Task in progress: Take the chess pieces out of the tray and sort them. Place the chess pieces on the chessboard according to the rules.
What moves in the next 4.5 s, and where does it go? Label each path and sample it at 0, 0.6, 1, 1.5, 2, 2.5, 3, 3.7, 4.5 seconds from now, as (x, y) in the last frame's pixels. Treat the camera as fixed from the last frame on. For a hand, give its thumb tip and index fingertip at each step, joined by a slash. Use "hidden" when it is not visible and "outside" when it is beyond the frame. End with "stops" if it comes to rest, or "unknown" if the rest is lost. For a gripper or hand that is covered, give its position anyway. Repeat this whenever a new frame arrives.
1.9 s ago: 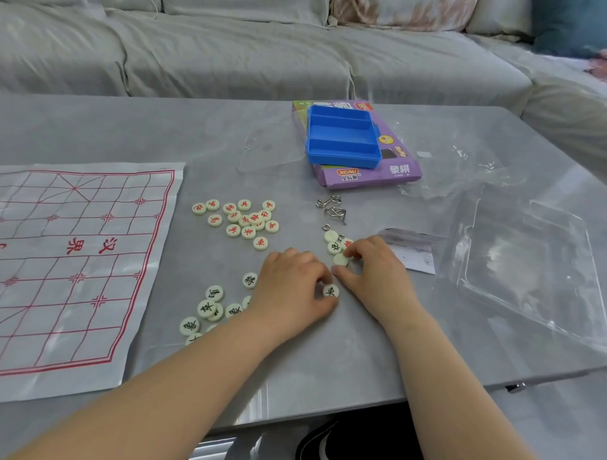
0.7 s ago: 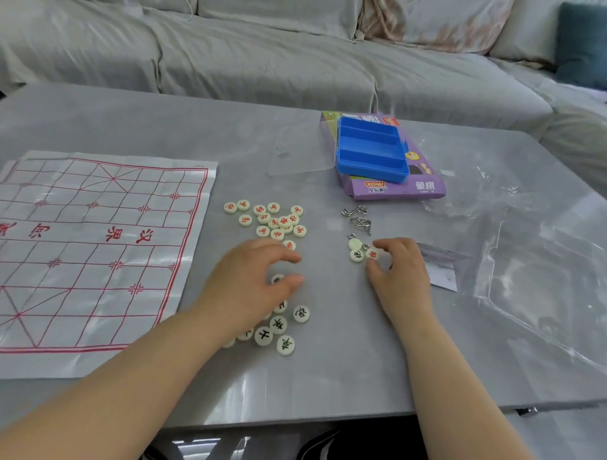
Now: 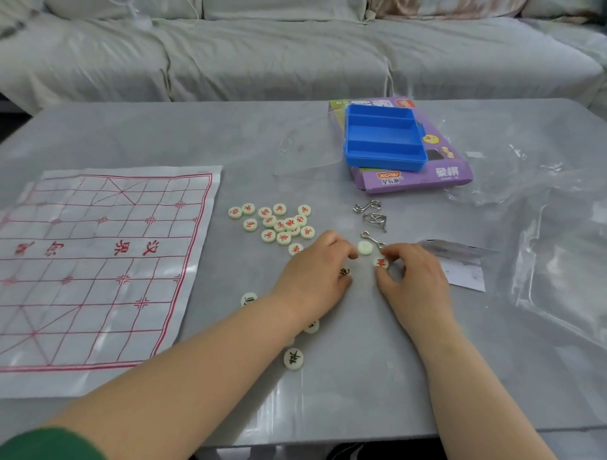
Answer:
white chessboard sheet with red grid: (90, 254) (90, 254) (90, 254) (90, 254) (90, 254) (90, 254) (95, 249) (106, 268) (102, 274)
round chess piece, black character: (343, 272) (276, 290) stops
round chess piece, black character: (365, 248) (362, 246) (355, 249) (345, 252) (351, 263) (285, 305) hidden hidden hidden
round chess piece, black character: hidden hidden hidden hidden hidden hidden (192, 352) (197, 343) (202, 334)
round chess piece, red character: (381, 264) (307, 246) stops
left hand: (352, 265)/(359, 244) (306, 303)/(305, 268) (240, 328)/(239, 309) (239, 311)/(237, 309) (238, 319)/(236, 307) (222, 307)/(227, 303) (109, 357)/(126, 291) (175, 364)/(167, 358) (200, 357)/(208, 342)
right hand: (379, 260)/(377, 251) (357, 246)/(361, 228) (364, 239)/(371, 248) (365, 246)/(359, 247) (339, 258)/(339, 248) (281, 296)/(290, 277) (218, 330)/(234, 303) (211, 357)/(217, 310) (252, 334)/(238, 295)

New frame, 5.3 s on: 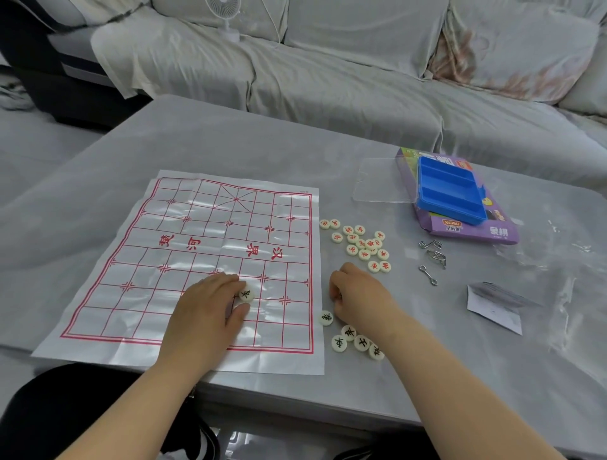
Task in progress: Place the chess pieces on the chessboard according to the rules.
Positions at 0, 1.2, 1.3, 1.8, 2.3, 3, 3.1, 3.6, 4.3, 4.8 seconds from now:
round chess piece, black character: (246, 294) (228, 290) stops
round chess piece, black character: (325, 318) (325, 318) (325, 318) (309, 310) (291, 302) (195, 296) stops
round chess piece, black character: hidden hidden (337, 343) (337, 343) (337, 343) (339, 344) (339, 344) (340, 345) (273, 329) (225, 317)
round chess piece, black character: hidden hidden hidden hidden hidden (381, 317) (381, 317) (385, 319) (373, 299) (261, 295)
left hand: (245, 304)/(238, 297) (225, 284)/(226, 266) (255, 289)/(255, 270) (313, 342)/(333, 335) (297, 295)/(305, 273) (198, 297)/(199, 270) (201, 298)/(200, 265) (348, 335)/(356, 299) (271, 295)/(274, 265) (232, 326)/(231, 293)
right hand: (339, 292)/(329, 292) (295, 296)/(289, 271) (339, 311)/(331, 281) (379, 331)/(364, 303) (382, 328)/(366, 313) (251, 301)/(240, 280) (249, 303)/(239, 279) (379, 319)/(362, 293) (366, 298)/(354, 284) (267, 292)/(258, 271)

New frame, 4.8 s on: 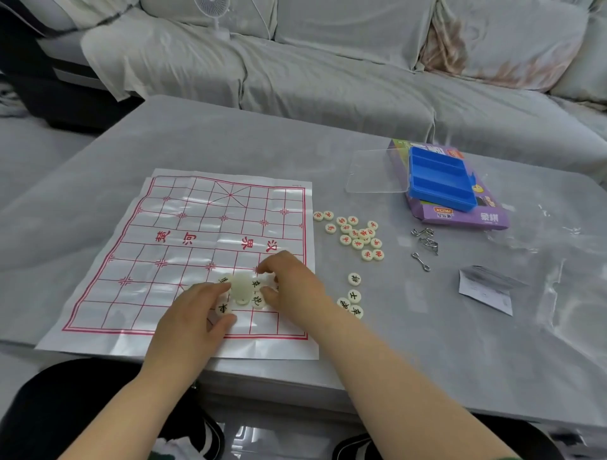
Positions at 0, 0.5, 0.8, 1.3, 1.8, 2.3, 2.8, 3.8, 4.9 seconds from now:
round chess piece, black character: (355, 279) (371, 288) (382, 293) (370, 294) (347, 287) hidden hidden hidden hidden
round chess piece, black character: (345, 319) (345, 319) (346, 317) (340, 310) (246, 320) stops
round chess piece, black character: (381, 334) (381, 334) (381, 334) (381, 334) (381, 334) (384, 344) (387, 351) (213, 286) (204, 281)
round chess piece, black character: (373, 319) (373, 319) (373, 319) (373, 319) (373, 319) (388, 322) (401, 325) (321, 300) hidden
left hand: (230, 316)/(227, 284) (339, 310)/(357, 275) (354, 309)/(366, 276) (349, 300)/(352, 285) (245, 342)/(245, 321) (259, 329)/(254, 320) (380, 330)/(377, 294) (214, 291)/(212, 269) (316, 245)/(325, 228)
right hand: (263, 281)/(254, 262) (358, 287)/(332, 277) (379, 295)/(367, 286) (365, 296)/(353, 287) (339, 284)/(331, 276) (293, 286)/(285, 266) (381, 316)/(364, 306) (309, 295)/(296, 282) (356, 259)/(369, 247)

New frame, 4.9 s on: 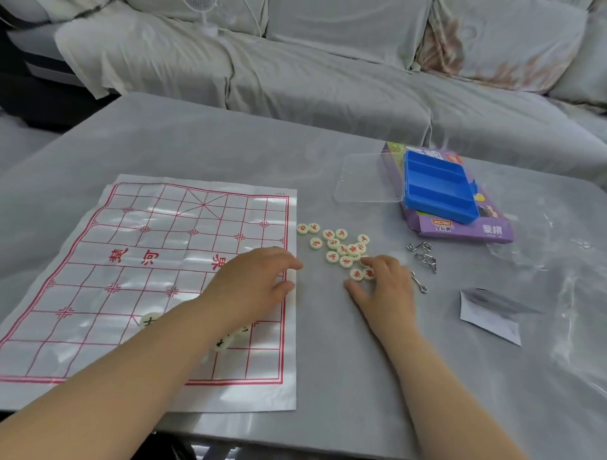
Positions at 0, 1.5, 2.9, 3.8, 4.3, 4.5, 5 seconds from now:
round chess piece, red character: (369, 273) (350, 271) (299, 251) (284, 251) (277, 252) stops
round chess piece, red character: (303, 229) (213, 243) hidden hidden hidden hidden hidden
left hand: (297, 267)/(309, 246) (205, 243)/(210, 213) (239, 244)/(238, 229) (319, 231)/(332, 229) (238, 230)/(244, 222) (224, 238)/(230, 230) (225, 236)/(229, 221)
right hand: (345, 280)/(360, 265) (343, 269)/(346, 260) (294, 244)/(287, 234) (355, 254)/(341, 243) (357, 253)/(347, 245) (346, 247)/(338, 238) (284, 238)/(280, 219)

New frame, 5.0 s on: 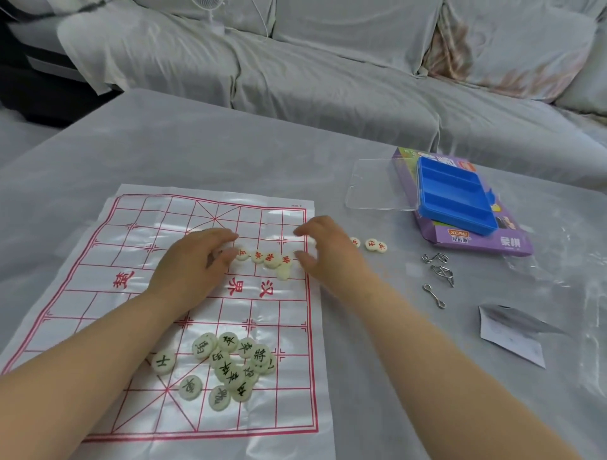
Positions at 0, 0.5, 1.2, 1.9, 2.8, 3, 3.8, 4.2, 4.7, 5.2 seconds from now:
left hand: (233, 244)/(236, 228) (333, 249)/(356, 230) (338, 236)/(346, 226) (220, 256)/(223, 238) (307, 242)/(318, 215) (319, 245)/(330, 234) (222, 267)/(228, 245) (224, 283)/(222, 269) (229, 277)/(235, 238) (234, 271)/(231, 240)
right hand: (296, 247)/(291, 227) (381, 253)/(361, 243) (373, 265)/(362, 261) (273, 238)/(258, 224) (353, 257)/(346, 239) (350, 268)/(343, 264) (339, 271)/(333, 264) (254, 267)/(258, 259) (343, 257)/(339, 251) (349, 251)/(340, 246)

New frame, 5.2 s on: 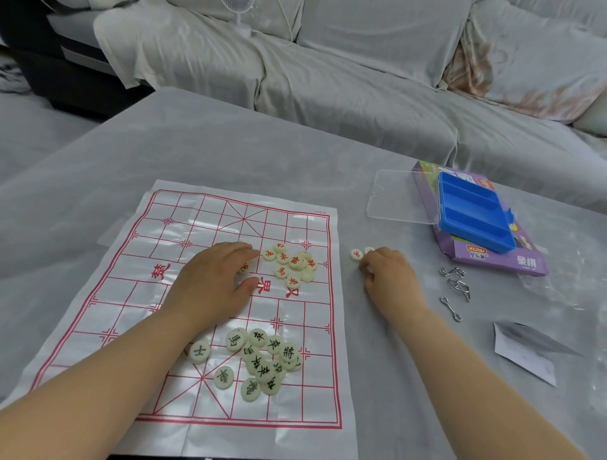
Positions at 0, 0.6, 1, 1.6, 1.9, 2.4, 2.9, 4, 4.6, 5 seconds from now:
round chess piece, red character: (357, 254) (357, 254) (356, 254) (341, 265) (326, 263) hidden hidden hidden hidden hidden
left hand: (263, 272)/(261, 241) (257, 281)/(254, 251) (258, 278)/(262, 242) (253, 269)/(263, 244) (262, 274)/(267, 235) (306, 274)/(303, 239) (242, 275)/(238, 238) (218, 279)/(230, 247) (209, 337)/(230, 279) (233, 368)/(227, 285)
right hand: (371, 259)/(361, 254) (315, 265)/(309, 251) (360, 253)/(350, 241) (342, 259)/(332, 254) (326, 262)/(314, 248) (306, 255)/(292, 231) (301, 240)/(293, 229) (296, 250)/(290, 231) (314, 340)/(308, 299) (318, 347)/(304, 331)

